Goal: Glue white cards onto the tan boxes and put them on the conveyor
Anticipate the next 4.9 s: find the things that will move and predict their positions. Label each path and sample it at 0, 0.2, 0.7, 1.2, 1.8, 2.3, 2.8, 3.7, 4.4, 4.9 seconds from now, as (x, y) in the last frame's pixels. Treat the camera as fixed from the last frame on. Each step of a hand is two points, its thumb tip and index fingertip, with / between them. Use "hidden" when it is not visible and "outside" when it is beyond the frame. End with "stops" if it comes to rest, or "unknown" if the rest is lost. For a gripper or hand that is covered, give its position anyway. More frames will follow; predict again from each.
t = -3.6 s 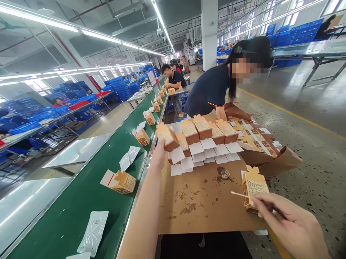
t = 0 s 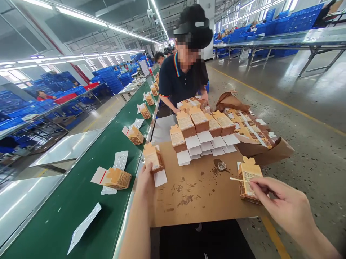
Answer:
cotton swab: (240, 180) (228, 166) (225, 164) (194, 191) (212, 190) (207, 203) (207, 201) (235, 185) (223, 164) (189, 195)
tan box with white flaps: (154, 158) (151, 173) (171, 175) (172, 174) (181, 183) (125, 191) (112, 190) (142, 132) stops
tan box with white flaps: (177, 137) (177, 137) (177, 137) (177, 137) (177, 137) (177, 137) (177, 137) (166, 141) (170, 177) (171, 177)
left hand: (154, 160)/(153, 160) (155, 178)/(151, 173) (178, 183)/(170, 177) (180, 183)/(171, 177) (186, 194)/(172, 188) (140, 195)/(119, 201) (126, 195)/(101, 200) (169, 143)/(169, 143) (175, 183)/(170, 177) (178, 187)/(169, 179)
right hand: (251, 182)/(247, 185) (237, 166)/(233, 171) (228, 163)/(227, 170) (194, 191)/(193, 199) (217, 189)/(215, 197) (217, 201)/(214, 210) (217, 201)/(216, 209) (245, 186)/(242, 192) (226, 162)/(227, 170) (191, 195)/(189, 203)

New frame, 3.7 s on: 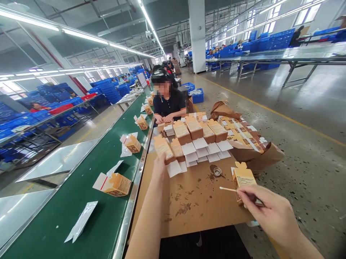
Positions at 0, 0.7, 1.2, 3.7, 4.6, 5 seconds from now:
cotton swab: (230, 189) (219, 170) (187, 203) (230, 192) (210, 182) (195, 197)
tan box with white flaps: (163, 149) (168, 184) (168, 184) (132, 167) stops
tan box with white flaps: (177, 149) (177, 149) (177, 149) (172, 153) (174, 178) (175, 178)
left hand: (167, 151)/(166, 151) (173, 191)/(167, 185) (175, 195)/(167, 188) (173, 154)/(171, 156) (178, 186)/(171, 180) (180, 188)/(171, 181)
right hand: (240, 190)/(237, 196) (222, 167)/(223, 176) (189, 204)/(187, 212) (240, 193)/(237, 200) (215, 181)/(213, 186) (195, 195)/(195, 205)

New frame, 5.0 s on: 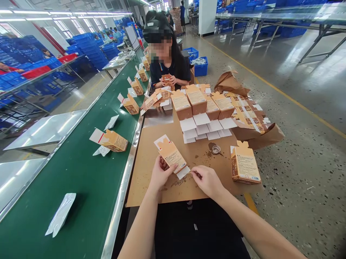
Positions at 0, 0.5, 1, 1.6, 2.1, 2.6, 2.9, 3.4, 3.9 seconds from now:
cotton swab: (190, 171) (203, 173) (202, 178) (216, 177) (221, 149) (219, 148) (186, 176) (198, 173) (202, 177)
tan box with white flaps: (172, 155) (176, 165) (104, 181) (126, 109) stops
tan box with white flaps: hidden (159, 138) (159, 138) (159, 138) (160, 141) (162, 158) (164, 159) (168, 167) hidden
left hand: (177, 163)/(167, 156) (182, 175)/(170, 167) (120, 183)/(95, 190) (118, 167)/(97, 164) (163, 146)/(155, 139) (169, 164)/(161, 157) (172, 167)/(165, 158) (177, 177)/(164, 165) unknown
right hand: (191, 170)/(190, 177) (210, 172)/(207, 179) (209, 177)/(208, 185) (224, 178)/(223, 183) (227, 148)/(225, 154) (220, 148)/(219, 154) (187, 176)/(186, 183) (203, 172)/(201, 179) (208, 175)/(206, 183)

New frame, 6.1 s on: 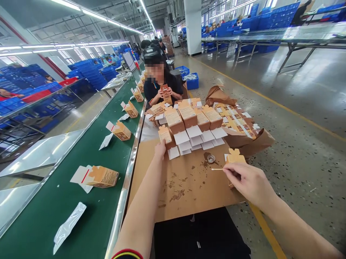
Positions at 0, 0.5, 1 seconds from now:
cotton swab: (219, 169) (214, 157) (189, 185)
tan box with white flaps: (166, 137) (163, 172) (167, 172)
left hand: (165, 138)/(164, 141) (169, 180)/(163, 175) (176, 182)/(166, 174)
right hand: (226, 169)/(224, 175) (215, 155)/(218, 162) (191, 186)/(190, 193)

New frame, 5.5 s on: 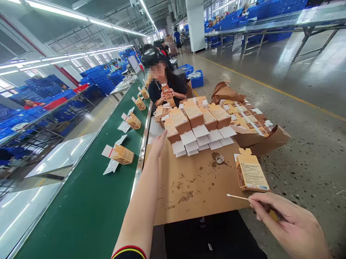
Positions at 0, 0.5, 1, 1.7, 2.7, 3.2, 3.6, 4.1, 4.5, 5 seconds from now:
cotton swab: (239, 197) (223, 158) (219, 161) (198, 178) (207, 192) (237, 186) (236, 169) (222, 156) (193, 187) (203, 183)
tan box with white flaps: (171, 128) (150, 157) (169, 167) (172, 171) (103, 200) (121, 156) stops
tan box with white flaps: (174, 138) (174, 138) (174, 138) (174, 138) (174, 138) (174, 138) (171, 153) (167, 175) (166, 171) (173, 180)
right hand: (254, 198)/(250, 204) (228, 157)/(228, 165) (223, 161)/(220, 165) (202, 178)/(200, 184) (215, 190)/(215, 198) (251, 189)/(248, 193) (248, 169)/(243, 175) (224, 154)/(227, 162) (197, 185)/(195, 192) (209, 182)/(207, 189)

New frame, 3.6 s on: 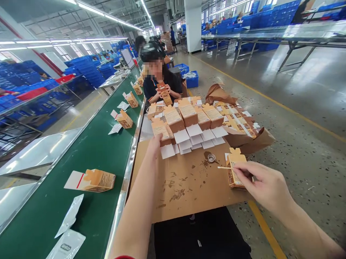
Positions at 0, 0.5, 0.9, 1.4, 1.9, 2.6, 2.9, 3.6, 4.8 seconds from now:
cotton swab: (227, 168) (214, 156) (185, 185) (195, 181) (200, 189) (202, 186) (217, 186) (229, 176) (184, 186)
tan box with white flaps: (163, 149) (159, 173) (159, 170) (165, 178) (135, 182) (93, 198) (96, 185) stops
tan box with white flaps: hidden (163, 133) (163, 133) (163, 133) (163, 133) (163, 133) (163, 133) hidden (160, 172)
right hand: (237, 168)/(233, 173) (216, 153)/(219, 161) (189, 184)/(187, 190) (201, 180)/(199, 187) (207, 186)/(206, 194) (209, 185)/(209, 191) (225, 186)/(225, 191) (241, 178)/(240, 182) (187, 185)/(185, 192)

